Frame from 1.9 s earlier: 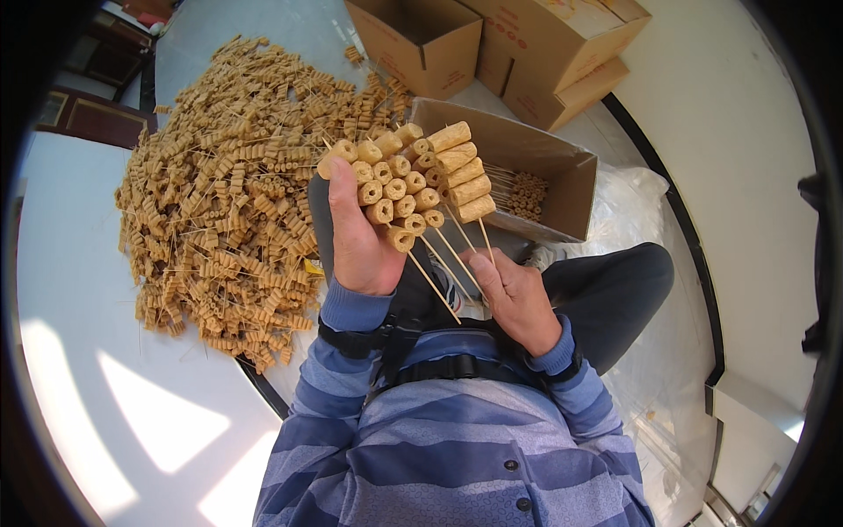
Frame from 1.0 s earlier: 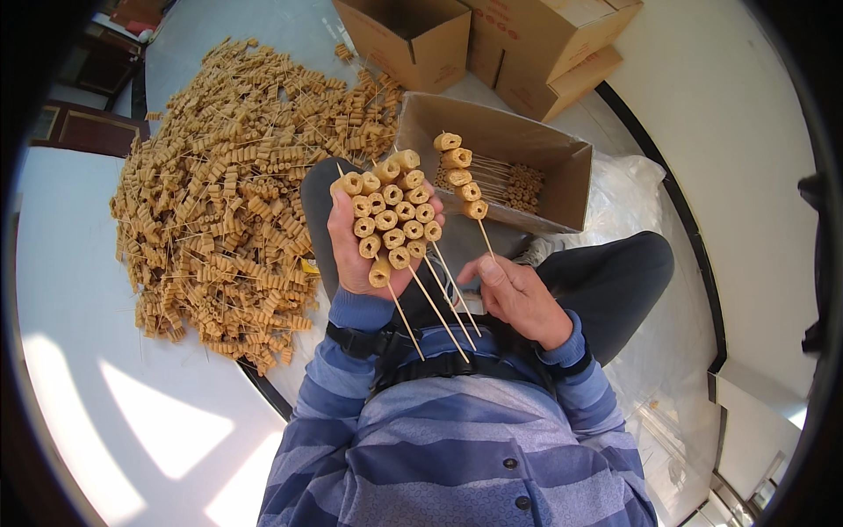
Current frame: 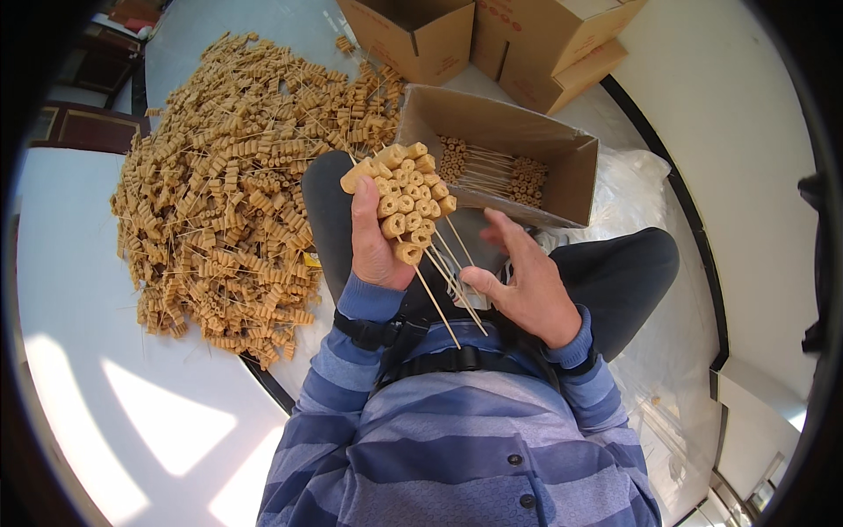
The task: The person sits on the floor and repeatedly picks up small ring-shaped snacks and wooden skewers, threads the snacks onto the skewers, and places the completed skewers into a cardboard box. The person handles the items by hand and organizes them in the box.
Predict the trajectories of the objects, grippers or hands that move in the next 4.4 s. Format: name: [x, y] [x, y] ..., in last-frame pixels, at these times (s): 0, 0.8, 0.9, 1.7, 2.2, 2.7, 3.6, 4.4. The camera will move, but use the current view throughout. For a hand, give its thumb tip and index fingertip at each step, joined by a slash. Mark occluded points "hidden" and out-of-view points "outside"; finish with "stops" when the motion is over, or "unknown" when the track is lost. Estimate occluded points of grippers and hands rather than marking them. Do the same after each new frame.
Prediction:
bunch of ring snack skewers: [404, 198] [441, 200] [442, 201] [506, 183] [544, 117] [517, 164] [505, 182] [501, 171]
left hand: [346, 180]/[408, 154] [404, 183]/[428, 160] [407, 183]/[430, 161] [449, 212]/[454, 173] [507, 153]/[501, 101] [485, 199]/[493, 167] [472, 215]/[488, 183] [523, 223]/[520, 182]
right hand: [461, 277]/[481, 224] [446, 270]/[466, 259] [446, 270]/[466, 260] [456, 246]/[485, 191] [497, 270]/[503, 236] [531, 252]/[527, 232] [527, 259]/[528, 237] [522, 263]/[526, 242]

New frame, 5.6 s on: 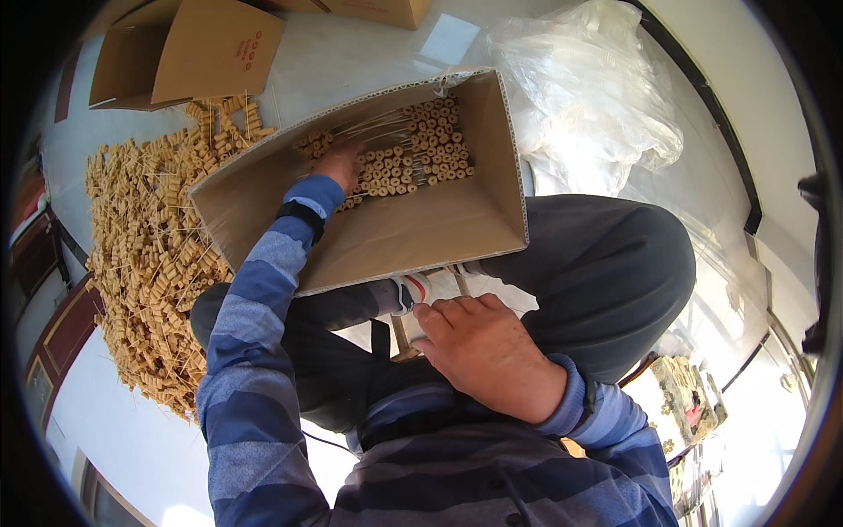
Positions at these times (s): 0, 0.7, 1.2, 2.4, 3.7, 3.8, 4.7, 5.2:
bunch of ring snack skewers: hidden hidden hidden hidden [223, 387] [226, 383] [224, 373] [220, 337]
left hand: [360, 166]/[363, 146] [362, 172]/[356, 144] [206, 383]/[205, 371] [284, 308]/[281, 307] [284, 435]/[306, 430] [281, 435]/[297, 424] [335, 434]/[301, 425] [331, 309]/[327, 311]
right hand: [428, 348]/[427, 313] [434, 330]/[436, 301] [417, 352]/[418, 321] [360, 380]/[353, 355] [239, 407]/[240, 401] [236, 395]/[234, 395] [261, 378]/[257, 391] [259, 350]/[259, 355]

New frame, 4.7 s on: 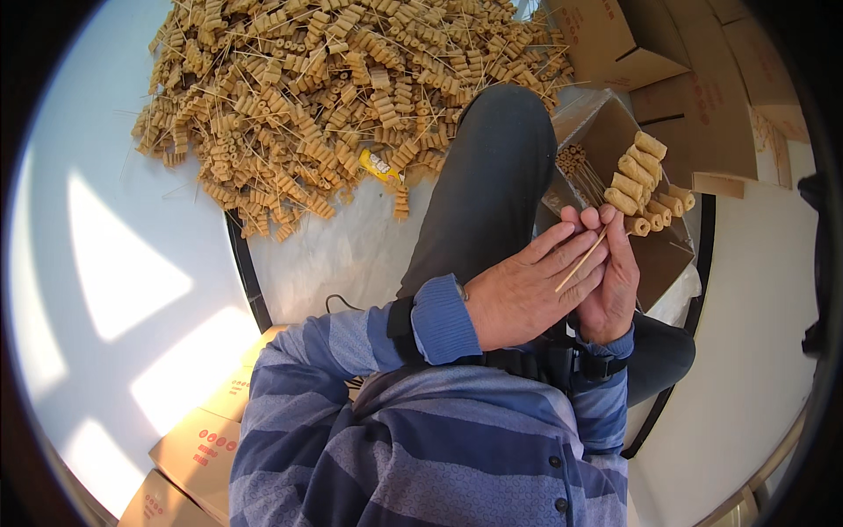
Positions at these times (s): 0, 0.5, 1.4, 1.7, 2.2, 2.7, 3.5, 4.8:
bunch of ring snack skewers: [643, 188] [653, 183] [598, 178] [607, 188] [583, 189] [726, 165] [639, 240] [630, 250]
left hand: [562, 299]/[606, 266] [398, 205]/[385, 202] [398, 195]/[393, 182] [411, 176]/[406, 162] [372, 160]/[369, 129] [408, 169]/[483, 126] [596, 240]/[662, 208] [593, 171]/[626, 174]
right hand: [629, 217]/[611, 213] [639, 210]/[622, 205] [581, 219]/[560, 237] [587, 229]/[568, 246] [564, 240]/[545, 245] [683, 214]/[656, 185] [609, 292]/[579, 298] [604, 298]/[569, 309]

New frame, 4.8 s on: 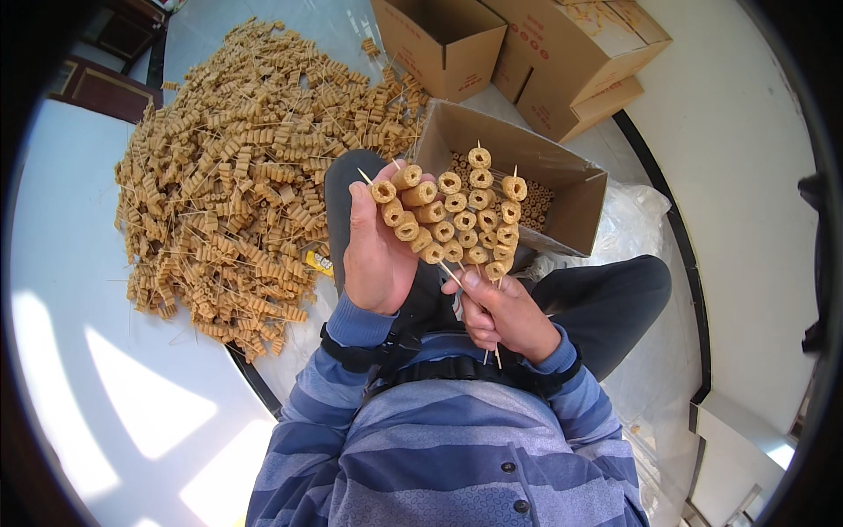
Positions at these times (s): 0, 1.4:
left hand: [357, 186]/[404, 165] [384, 194]/[442, 185]

